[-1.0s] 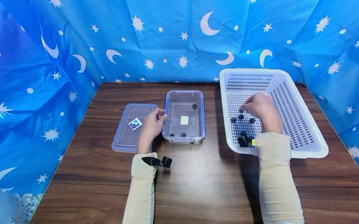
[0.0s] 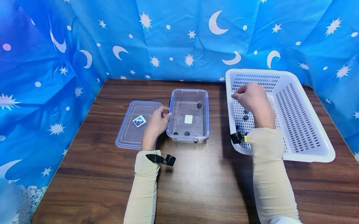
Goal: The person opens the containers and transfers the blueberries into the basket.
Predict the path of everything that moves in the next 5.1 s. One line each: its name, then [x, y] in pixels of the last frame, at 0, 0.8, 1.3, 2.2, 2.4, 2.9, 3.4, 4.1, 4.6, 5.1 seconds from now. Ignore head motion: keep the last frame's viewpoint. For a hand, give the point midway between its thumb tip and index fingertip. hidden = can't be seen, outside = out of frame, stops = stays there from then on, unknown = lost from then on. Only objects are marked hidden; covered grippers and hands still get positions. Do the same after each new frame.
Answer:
dark blueberry: [199, 105] [199, 105] [199, 105] hidden hidden hidden hidden hidden [197, 98] [225, 89]
right hand: [233, 96] [210, 95] [198, 101] [191, 101] [190, 102] [190, 101] [191, 99] [189, 97] [196, 97] [223, 89]

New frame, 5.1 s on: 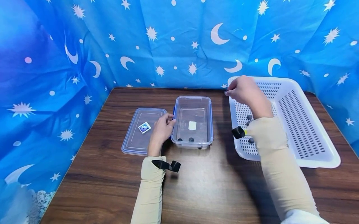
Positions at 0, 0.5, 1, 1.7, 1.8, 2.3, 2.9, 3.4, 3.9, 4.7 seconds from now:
dark blueberry: [227, 93] [248, 103] [244, 118] stops
dark blueberry: [191, 139] [191, 139] [191, 139] [191, 139] [191, 139] [191, 139] [191, 139] hidden hidden [209, 116]
right hand: [225, 94] [247, 104] [248, 107] [216, 100] [212, 101] [200, 106] [188, 120] [189, 137] [188, 137] [208, 116]

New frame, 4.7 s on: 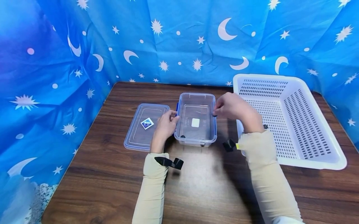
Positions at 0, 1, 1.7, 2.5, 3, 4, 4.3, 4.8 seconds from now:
dark blueberry: [214, 114] [252, 115] [250, 135] stops
dark blueberry: [183, 136] [183, 136] [183, 136] [183, 136] [183, 136] [185, 132] [186, 130] [201, 119]
right hand: [213, 114] [253, 114] [246, 108] [211, 110] [189, 126] [181, 134] [183, 130] [200, 119]

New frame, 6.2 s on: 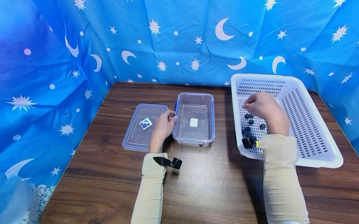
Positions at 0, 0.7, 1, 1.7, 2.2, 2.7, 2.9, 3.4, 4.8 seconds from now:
dark blueberry: [201, 144] [201, 144] [201, 144] hidden hidden hidden [202, 128] [231, 116] [284, 109]
right hand: [241, 108] [215, 112] [203, 123] [198, 134] [198, 134] [197, 132] [199, 127] [228, 116] [270, 107]

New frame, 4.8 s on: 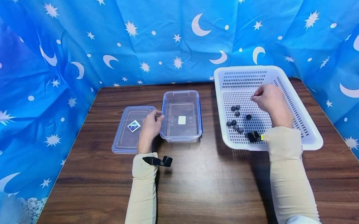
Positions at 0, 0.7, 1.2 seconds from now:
dark blueberry: [252, 99] [246, 107] [246, 107]

